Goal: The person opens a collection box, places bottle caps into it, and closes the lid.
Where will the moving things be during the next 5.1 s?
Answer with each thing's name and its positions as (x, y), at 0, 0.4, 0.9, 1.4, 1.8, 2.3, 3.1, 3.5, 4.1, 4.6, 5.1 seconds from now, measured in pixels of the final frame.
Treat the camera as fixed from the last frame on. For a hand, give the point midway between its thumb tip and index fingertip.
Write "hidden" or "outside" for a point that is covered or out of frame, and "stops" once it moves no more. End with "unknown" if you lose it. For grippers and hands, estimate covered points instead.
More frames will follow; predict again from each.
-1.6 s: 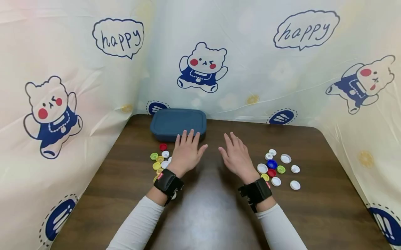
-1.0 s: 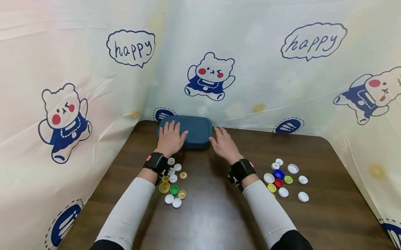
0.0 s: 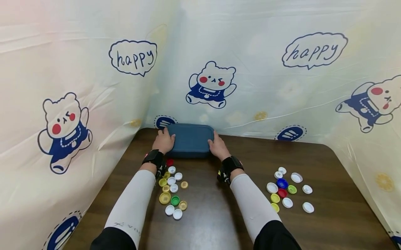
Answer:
blue plastic box: (190, 147) (199, 148) (213, 157) (218, 174) (222, 191) (224, 200) stops
blue box lid: (190, 138) (199, 140) (213, 149) (218, 167) (222, 184) (224, 194) (224, 196) (226, 193) (233, 186) (250, 190) (269, 194)
left hand: (163, 131) (172, 133) (186, 143) (190, 161) (193, 177) (193, 186) (192, 187) (191, 184) (190, 173) (207, 177) (217, 176)

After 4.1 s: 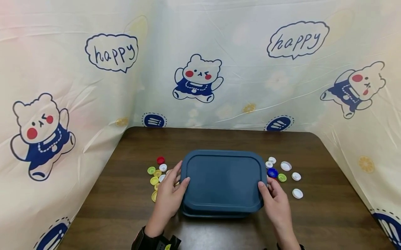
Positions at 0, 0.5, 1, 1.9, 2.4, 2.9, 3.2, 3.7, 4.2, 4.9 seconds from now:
blue box lid: (224, 181) (240, 183) (258, 185) (314, 133) (309, 144) (301, 144) stops
small white bottle cap: (272, 160) (272, 160) (272, 160) (272, 160) (272, 160) (272, 160) (272, 160) (272, 160) (271, 160) (265, 156)
left hand: (180, 171) (197, 173) (207, 171) (176, 181) (176, 186) stops
right hand: (254, 180) (269, 179) (287, 185) (314, 141) (286, 143) (275, 143) (271, 146) (266, 160) (265, 162) (257, 158)

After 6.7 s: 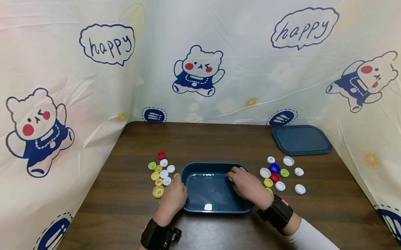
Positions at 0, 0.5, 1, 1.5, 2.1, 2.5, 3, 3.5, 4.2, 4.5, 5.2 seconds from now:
small white bottle cap: (271, 160) (271, 160) (271, 160) (270, 160) (269, 159) (269, 160) (268, 159) (263, 159) (248, 166) (241, 172) (233, 185)
right hand: (224, 183) (226, 179) (244, 165) (259, 159) (261, 160) (262, 161) (262, 161) (256, 161) (241, 168) (233, 173) (226, 187)

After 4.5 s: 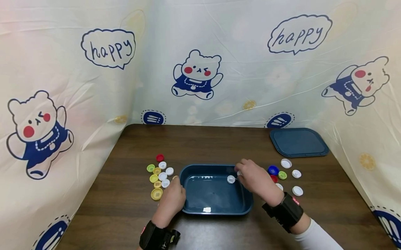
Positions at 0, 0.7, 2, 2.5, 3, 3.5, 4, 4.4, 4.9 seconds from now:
small white bottle cap: (239, 174) (232, 186) stops
large white bottle cap: (286, 163) (286, 163) (286, 163) (284, 163) (283, 162) (283, 162) (282, 161) (275, 158) (262, 160)
right hand: (231, 175) (224, 188) (244, 167) (268, 163) (274, 164) (276, 163) (276, 163) (267, 159) (254, 160)

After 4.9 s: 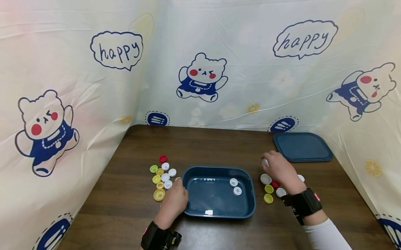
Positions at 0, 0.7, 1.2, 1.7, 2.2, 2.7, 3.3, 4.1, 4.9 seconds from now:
large white bottle cap: (266, 163) (248, 175) (243, 184) (239, 194) (236, 199) stops
right hand: (257, 163) (239, 176) (233, 184) (228, 195) (227, 203) (226, 200) (232, 185) (264, 173) (291, 177)

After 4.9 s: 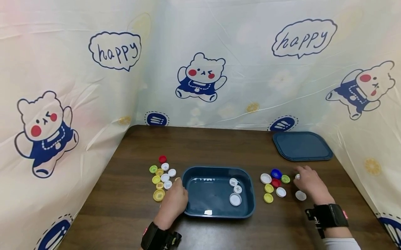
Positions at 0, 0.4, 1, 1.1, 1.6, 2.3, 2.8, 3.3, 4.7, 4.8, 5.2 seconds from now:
white bottle cap: (298, 177) (298, 177) (297, 177) (297, 177) (298, 174) (273, 173) (251, 192) (240, 205) (239, 211) stops
right hand: (291, 176) (290, 176) (289, 176) (290, 177) (290, 177) (262, 175) (239, 194) (230, 209) (241, 186) (246, 182) (262, 174)

